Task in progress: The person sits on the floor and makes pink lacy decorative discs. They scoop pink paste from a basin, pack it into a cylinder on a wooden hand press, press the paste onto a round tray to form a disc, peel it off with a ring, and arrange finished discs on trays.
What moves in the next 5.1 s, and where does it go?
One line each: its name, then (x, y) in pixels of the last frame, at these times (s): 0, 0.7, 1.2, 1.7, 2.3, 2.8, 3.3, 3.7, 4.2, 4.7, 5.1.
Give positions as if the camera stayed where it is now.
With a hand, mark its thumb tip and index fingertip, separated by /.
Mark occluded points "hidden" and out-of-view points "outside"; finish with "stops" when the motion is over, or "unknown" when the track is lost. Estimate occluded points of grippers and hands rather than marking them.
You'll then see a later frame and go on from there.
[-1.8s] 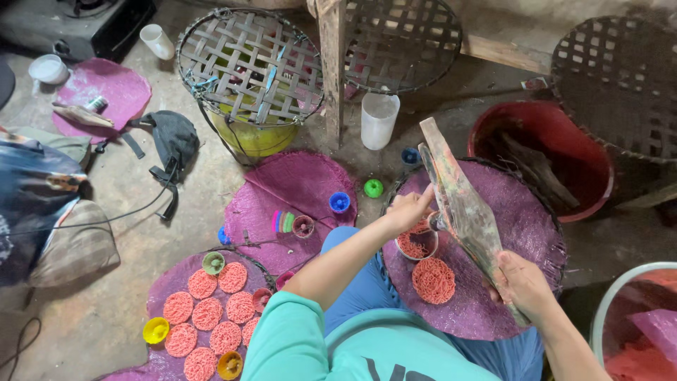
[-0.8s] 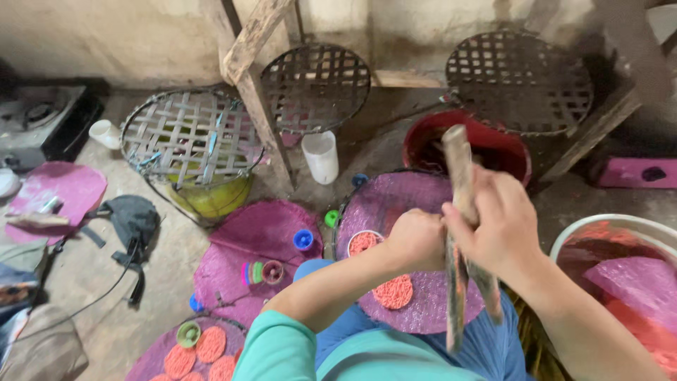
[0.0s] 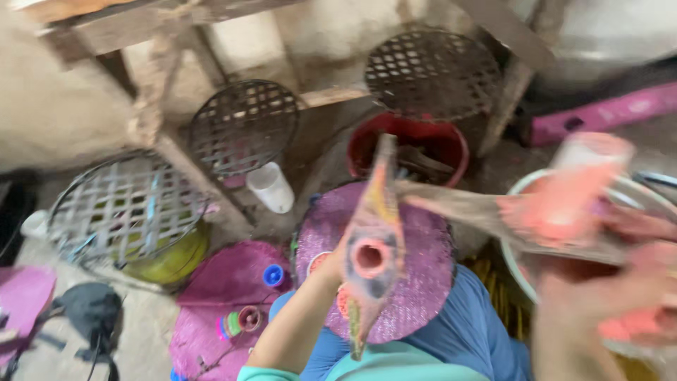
wooden press handle with white plunger: (550, 224) (379, 277) (429, 283) (433, 286) (347, 282) (219, 247) (196, 255) (197, 258) (251, 323) (233, 315) (205, 261)
wooden press handle with metal cylinder: (370, 256) (271, 210) (330, 232) (331, 244) (277, 243) (249, 287) (236, 275) (233, 272) (211, 276) (225, 276) (236, 279)
wooden paste spatula: hidden outside outside outside (564, 249) (352, 233) (274, 288) (289, 241) (285, 222) (294, 225) (269, 267)
left hand: (393, 265)/(389, 232) (300, 232)/(315, 224) (348, 258)/(350, 253) (345, 258)/(355, 260) (322, 250)/(313, 244) (262, 289)/(254, 252) (235, 275)/(224, 254) (237, 275)/(227, 254) (230, 276)/(224, 259) (229, 276)/(216, 255) (238, 281)/(229, 264)
right hand: (610, 241)/(638, 220) (666, 331)/(669, 334) (668, 357)/(670, 363) (655, 371)/(674, 377) (588, 269)/(568, 254) (372, 237)/(353, 216) (266, 286)/(230, 275) (294, 252)/(289, 237) (298, 237)/(289, 213) (292, 238)/(292, 213) (247, 284)/(229, 272)

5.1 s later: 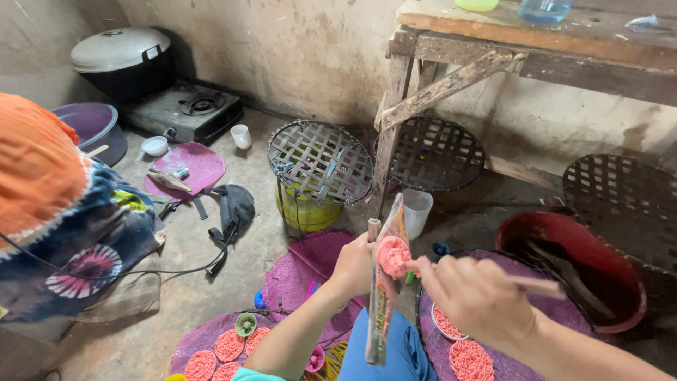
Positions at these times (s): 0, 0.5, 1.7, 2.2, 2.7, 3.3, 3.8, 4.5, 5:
wooden press handle with white plunger: (374, 235) (407, 292) (387, 287) (429, 293) (533, 306) (486, 296) (534, 304) (521, 298) (505, 305)
wooden press handle with metal cylinder: (388, 265) (392, 250) (347, 233) (360, 221) (436, 297) (449, 307) (470, 299) (483, 305) (475, 311)
wooden paste spatula: (471, 276) (412, 245) (494, 294) hidden hidden hidden hidden hidden hidden
left hand: (390, 268)/(389, 250) (389, 248)/(383, 228) (359, 229)/(359, 220) (387, 250)/(388, 236) (444, 307)/(460, 276) (456, 321)/(460, 297) (450, 279)/(481, 225) (438, 210)/(466, 207) (428, 224)/(449, 223)
right hand: (440, 277)/(432, 257) (431, 263)/(429, 249) (502, 312)/(496, 295) (604, 352)/(595, 311) (546, 338)/(526, 279) (466, 357)/(505, 291) (562, 363)/(512, 326) (568, 352)/(550, 349) (541, 353)/(528, 350)

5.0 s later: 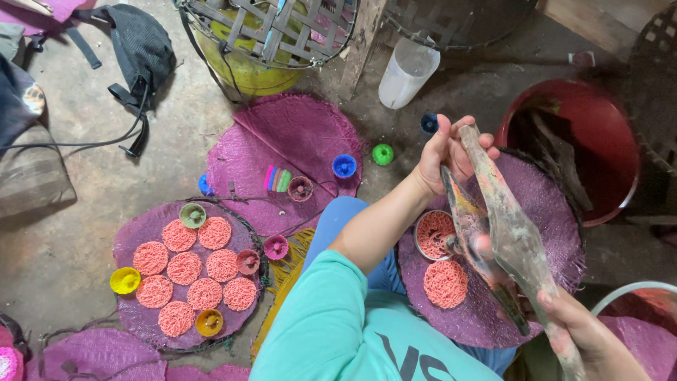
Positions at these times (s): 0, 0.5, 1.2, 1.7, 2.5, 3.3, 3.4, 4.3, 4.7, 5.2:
wooden press handle with white plunger: (515, 238) (497, 236) (384, 192) (296, 203) (330, 199) (552, 197) (549, 191) (528, 188) (502, 182) (549, 180)
wooden press handle with metal cylinder: (474, 238) (462, 234) (376, 213) (338, 231) (367, 231) (493, 201) (496, 198) (495, 189) (474, 184) (512, 184)
white ring mold: (437, 235) (437, 235) (437, 235) (434, 235) (454, 191) stops
left hand: (439, 111)/(473, 115) (427, 107)/(461, 112) (408, 213)/(414, 183) (327, 195)/(348, 165) (347, 209)/(359, 172) (476, 34)/(552, 30) (471, 37)/(547, 32) (466, 44)/(521, 54) (443, 38)/(492, 51) (487, 111)/(529, 102)
right hand: (539, 294)/(516, 273) (517, 291)/(495, 272) (473, 243)/(471, 228) (457, 238)/(462, 240) (476, 189)/(483, 190) (580, 227)/(504, 232) (576, 217)/(510, 231) (545, 211)/(515, 237) (519, 211)/(500, 228) (573, 218)/(520, 220)

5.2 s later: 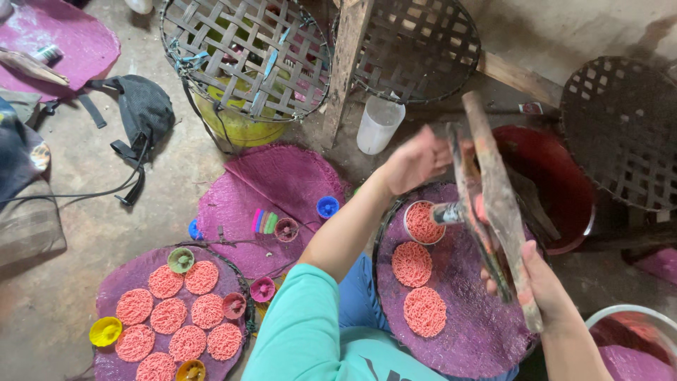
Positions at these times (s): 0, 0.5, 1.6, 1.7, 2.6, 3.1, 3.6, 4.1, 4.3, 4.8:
wooden press handle with white plunger: (501, 206) (348, 205) (341, 254) (349, 258) (520, 334) (493, 327) (513, 330) (508, 319) (524, 326) (512, 317)
wooden press handle with metal cylinder: (471, 212) hidden (365, 283) (372, 288) (492, 332) (469, 326) (490, 329) (484, 307) (498, 307) (494, 315)
white ring mold: (424, 222) (424, 222) (461, 327) (459, 325) (469, 337) stops
left hand: (433, 147)/(470, 140) (365, 213)/(366, 197) (356, 243)/(362, 223) (368, 251)/(373, 229) (478, 201)/(524, 220) (459, 199)/(494, 219) (491, 198)/(523, 229) (484, 285)/(474, 301) (470, 342)/(466, 317) (502, 346)/(523, 315)
right hand: (525, 238)/(484, 245) (445, 211)/(452, 212) (489, 330)/(494, 331) (486, 328)/(490, 329) (548, 376)/(508, 375) (516, 365)/outside outside/(509, 377) outside/(507, 369) outside/(516, 377) outside/(506, 375)

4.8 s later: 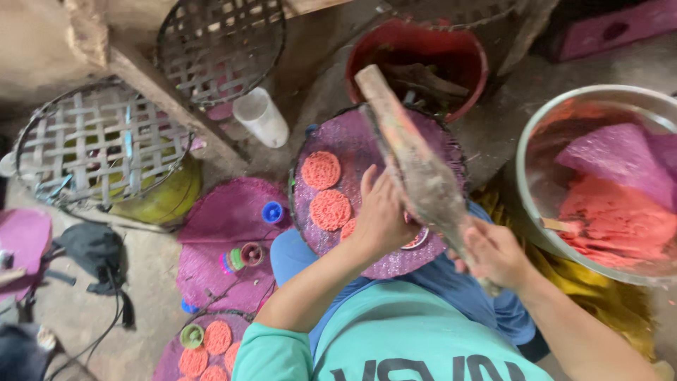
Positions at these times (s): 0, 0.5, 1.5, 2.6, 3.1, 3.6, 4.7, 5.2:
wooden press handle with white plunger: (426, 185) (447, 252) (427, 168) (496, 171) (484, 191) (495, 235) (502, 197) (471, 200)
wooden press handle with metal cylinder: (402, 196) (451, 222) (295, 156) (388, 149) (381, 161) (480, 190) (491, 175) (446, 142)
wooden paste spatula: (561, 225) (561, 225) (559, 231) (657, 239) (633, 239) (597, 206) (608, 145) (644, 84)
left hand: (416, 215)/(410, 180) (440, 224)/(440, 205) (332, 187)/(333, 166) (431, 166)/(422, 154) (421, 162)/(419, 152) (495, 192)/(493, 155) (493, 170)/(487, 140) (458, 147)/(451, 121)
right hand: (475, 231)/(457, 233) (454, 237)/(468, 209) (546, 213)/(567, 219) (640, 221)/(636, 226) (634, 244)/(628, 239) (624, 212)/(595, 187) (616, 154)/(633, 146) (645, 128)/(642, 107)

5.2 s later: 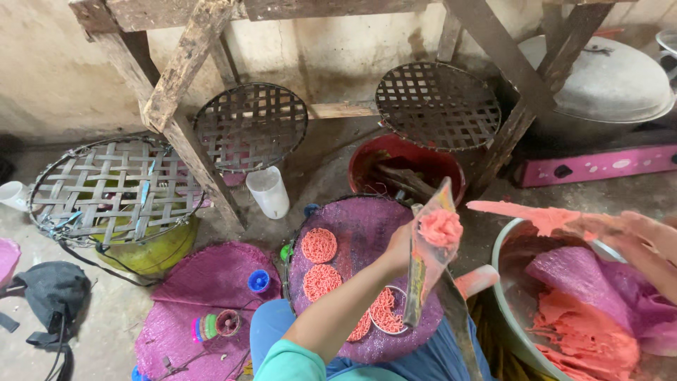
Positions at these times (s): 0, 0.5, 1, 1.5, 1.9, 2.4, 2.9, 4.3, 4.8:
wooden press handle with white plunger: (453, 296) (467, 306) (473, 308) (481, 281) (473, 265) (472, 265) (438, 245) (402, 262) (460, 264)
wooden press handle with metal cylinder: (433, 241) (451, 257) (458, 264) (460, 236) (452, 224) (457, 221) (373, 181) (366, 267) (408, 292)
wooden paste spatula: (577, 222) (561, 253) (572, 246) (528, 225) (523, 232) (524, 235) hidden hidden hidden
left hand: (442, 246)/(437, 224) (458, 260)/(450, 232) (465, 264)/(456, 237) (466, 234)/(456, 208) (448, 212)/(437, 193) (456, 219)/(446, 201) (367, 179)/(378, 164) (370, 284)/(371, 244) (381, 225)/(393, 166)
right hand: (584, 254)/(579, 238) (591, 262)/(582, 239) (533, 266)/(540, 248) (545, 247)/(555, 232) (534, 248)/(551, 243) (517, 237)/(532, 230) (558, 285)/(579, 265) (428, 333)/(403, 279) (509, 320)/(454, 306)

